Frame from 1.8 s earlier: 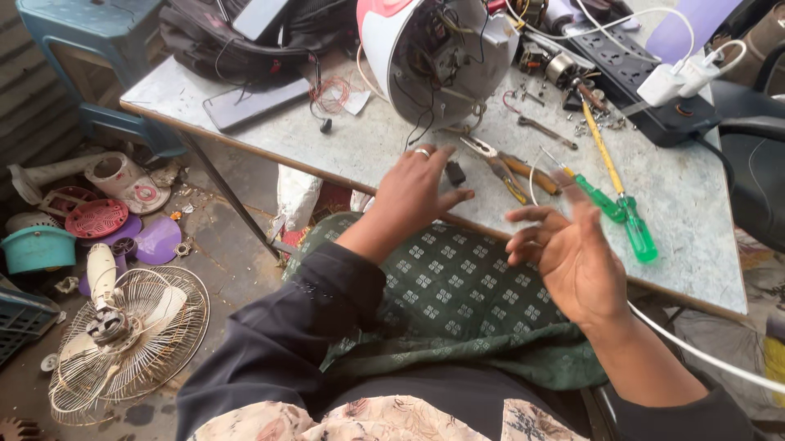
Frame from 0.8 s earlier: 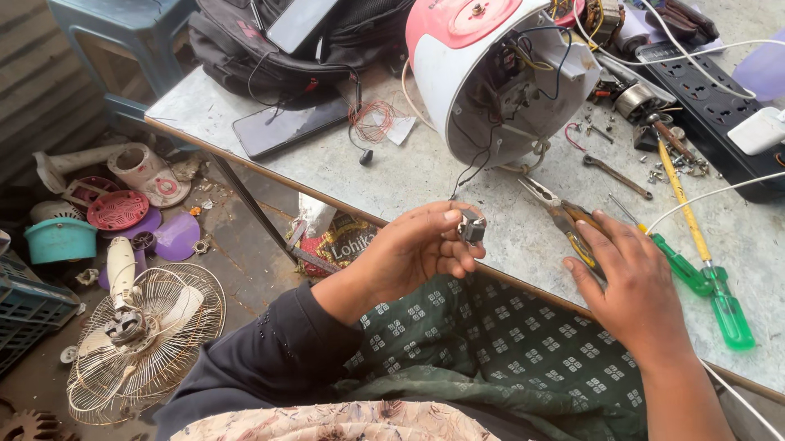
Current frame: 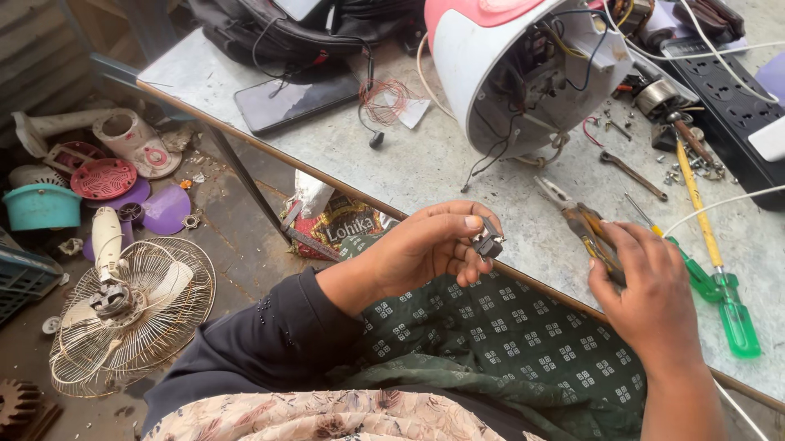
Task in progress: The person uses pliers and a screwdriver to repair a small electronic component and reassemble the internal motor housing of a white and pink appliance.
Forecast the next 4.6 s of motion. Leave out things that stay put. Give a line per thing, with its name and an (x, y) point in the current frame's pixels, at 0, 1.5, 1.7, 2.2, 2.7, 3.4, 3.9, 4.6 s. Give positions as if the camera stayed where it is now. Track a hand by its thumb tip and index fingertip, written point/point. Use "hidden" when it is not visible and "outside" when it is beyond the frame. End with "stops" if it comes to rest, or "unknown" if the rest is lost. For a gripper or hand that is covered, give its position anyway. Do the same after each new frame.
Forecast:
small black switch component: (488, 240) (551, 194) (546, 189) (546, 186) (550, 198) (537, 199) (672, 165) (564, 260)
long-nose pliers with orange-yellow handles: (581, 223) (537, 316) (536, 315) (536, 315) (548, 321) (559, 326) (608, 335) (742, 331)
left hand: (472, 218)/(494, 233) (521, 183)/(549, 171) (512, 172)/(546, 163) (517, 174)/(544, 158) (537, 194)/(555, 178) (528, 203)/(538, 183) (663, 174)/(664, 150) (556, 276)/(562, 247)
right hand: (593, 262)/(607, 225) (564, 332)/(522, 285) (560, 334)/(519, 286) (558, 334)/(517, 289) (624, 330)/(514, 292) (558, 373)/(512, 305) (601, 395)/(553, 309) (733, 321)/(692, 328)

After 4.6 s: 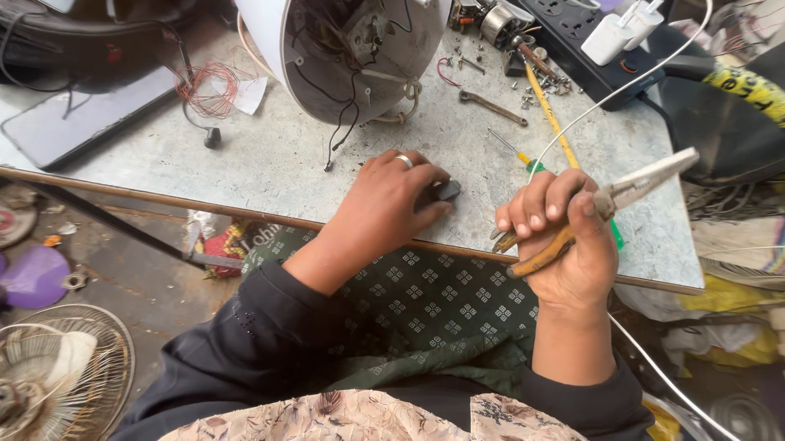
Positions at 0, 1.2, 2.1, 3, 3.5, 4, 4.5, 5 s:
small black switch component: (446, 191) (458, 213) (446, 186) (451, 223) (479, 251) (491, 275) (491, 266) (480, 262)
long-nose pliers with orange-yellow handles: (591, 208) (595, 161) (566, 186) (481, 188) stops
left hand: (446, 209)/(444, 179) (460, 246)/(458, 187) (458, 214)/(464, 170) (453, 249)/(450, 175) (474, 275)/(493, 223) (481, 290)/(511, 249) (472, 282)/(507, 239) (465, 278)/(481, 264)
right hand: (582, 201)/(559, 218) (588, 137)/(554, 187) (529, 181)/(532, 180) (470, 233)/(449, 210) (489, 261)/(496, 241) (489, 280)/(508, 272) (560, 260)/(557, 257) (467, 313)/(501, 273)

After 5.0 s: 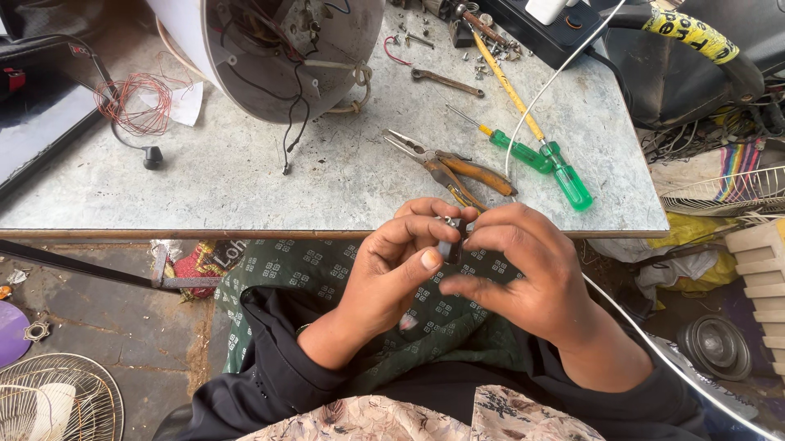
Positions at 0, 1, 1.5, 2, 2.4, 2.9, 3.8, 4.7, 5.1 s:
small black switch component: (450, 239) (442, 236) (442, 236) (437, 230) (436, 227) (435, 222) (443, 247) (418, 243) (380, 232)
long-nose pliers with orange-yellow handles: (443, 165) (443, 165) (443, 165) (443, 165) (443, 165) (443, 165) (443, 165) (443, 166) (507, 199)
left hand: (437, 257)/(451, 240) (439, 243)/(446, 209) (445, 255)/(445, 203) (439, 247)/(437, 196) (442, 247)/(433, 198) (440, 241)/(436, 200) (436, 251)/(452, 225) (395, 232)/(408, 219) (361, 230)/(369, 211)
right hand: (445, 291)/(472, 246) (463, 250)/(464, 232) (474, 237)/(466, 229) (448, 262)/(459, 220) (450, 238)/(459, 223) (457, 225)/(459, 230) (461, 253)/(469, 249) (474, 182)/(479, 159) (546, 215)/(529, 183)

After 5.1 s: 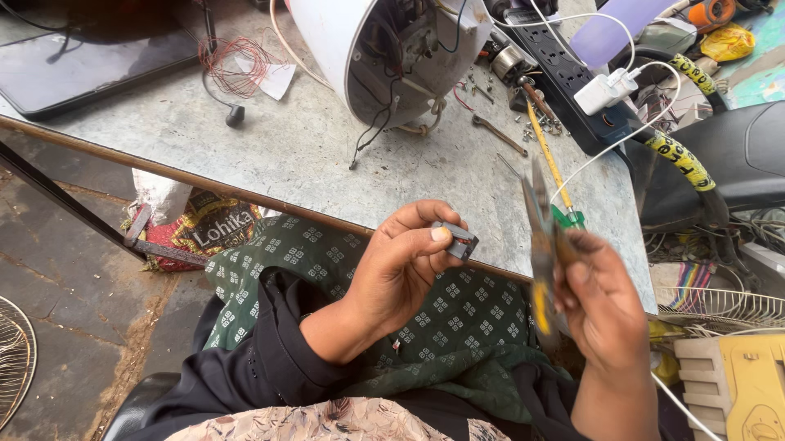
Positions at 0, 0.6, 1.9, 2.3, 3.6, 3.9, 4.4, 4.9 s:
small black switch component: (456, 240) (464, 231) (471, 237) (484, 250) (482, 248) (479, 255) (482, 249) (474, 242)
long-nose pliers with orange-yellow handles: (545, 245) (514, 311) (509, 335) (521, 334) (491, 320) (495, 342) (489, 330) (501, 303)
left hand: (440, 234)/(450, 219) (458, 243)/(467, 208) (469, 240)/(483, 212) (481, 260)/(499, 227) (482, 267)/(495, 217) (475, 269)/(499, 247) (475, 256)/(501, 242) (470, 248)/(481, 224)
right hand: (582, 267)/(567, 236) (545, 319)/(498, 308) (513, 364)/(477, 331) (518, 353)/(483, 325) (500, 335)/(467, 330) (520, 351)/(479, 371) (509, 341)/(458, 334) (499, 324)/(496, 280)

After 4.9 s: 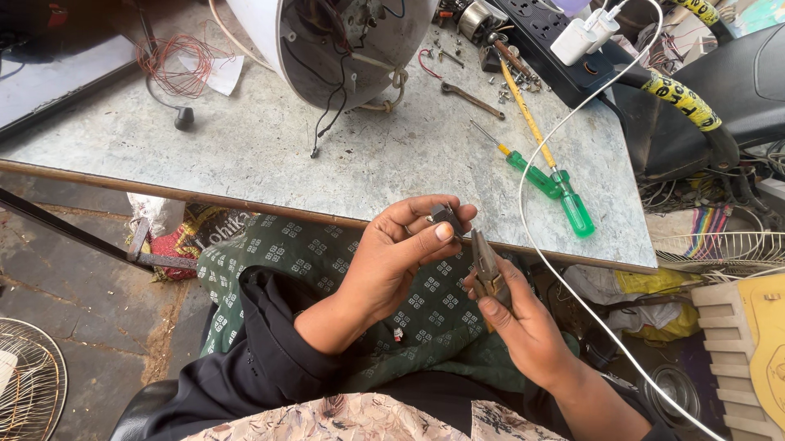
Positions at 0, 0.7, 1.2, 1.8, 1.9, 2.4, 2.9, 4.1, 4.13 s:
small black switch component: (446, 222) (459, 251) (463, 273) (455, 309) (451, 308) (463, 351) (462, 310) (467, 336) (465, 334)
long-nose pliers with orange-yellow handles: (489, 279) (487, 268) (497, 289) (483, 293) (479, 295) (480, 305) (473, 275) (488, 317) (485, 316)
left hand: (441, 229)/(452, 202) (471, 273)/(461, 237) (471, 293)/(453, 255) (475, 337)/(443, 289) (471, 340)/(438, 287) (484, 382)/(453, 331) (477, 328)/(447, 291) (484, 364)/(463, 320) (483, 359)/(461, 315)
right hand: (488, 302)/(483, 257) (497, 294)/(486, 257) (474, 295)/(498, 264) (476, 301)/(496, 277) (470, 304)/(488, 281) (471, 312)/(489, 300) (457, 304)/(475, 271) (464, 324)/(495, 321) (462, 326)/(495, 317)

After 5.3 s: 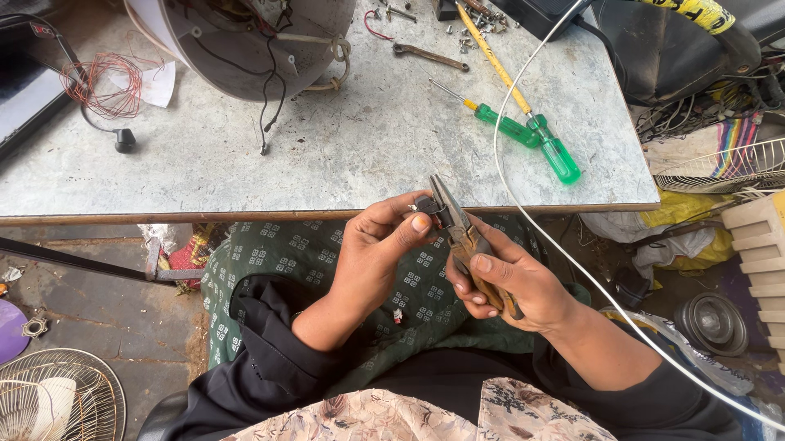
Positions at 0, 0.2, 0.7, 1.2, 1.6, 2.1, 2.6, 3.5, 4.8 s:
small black switch component: (428, 208) (431, 211) (449, 221) (431, 221) (436, 215) (442, 246) (440, 246) (437, 214) (404, 208)
long-nose pliers with orange-yellow handles: (469, 244) (473, 245) (481, 236) (479, 250) (480, 247) (481, 270) (479, 276) (471, 244) (464, 248)
left hand: (420, 223)/(428, 197) (415, 219)/(429, 199) (434, 239)/(427, 202) (429, 239)/(437, 210) (432, 233)/(438, 204) (427, 249)/(454, 237) (425, 255)/(443, 234) (420, 219)/(432, 205) (389, 216)/(402, 195)
right hand: (481, 256)/(446, 214) (489, 252)/(446, 215) (468, 266)/(478, 196) (479, 273)/(456, 221) (486, 267)/(461, 223) (516, 269)/(459, 292) (511, 282)/(449, 285) (496, 259)/(449, 240) (477, 280)/(453, 236)

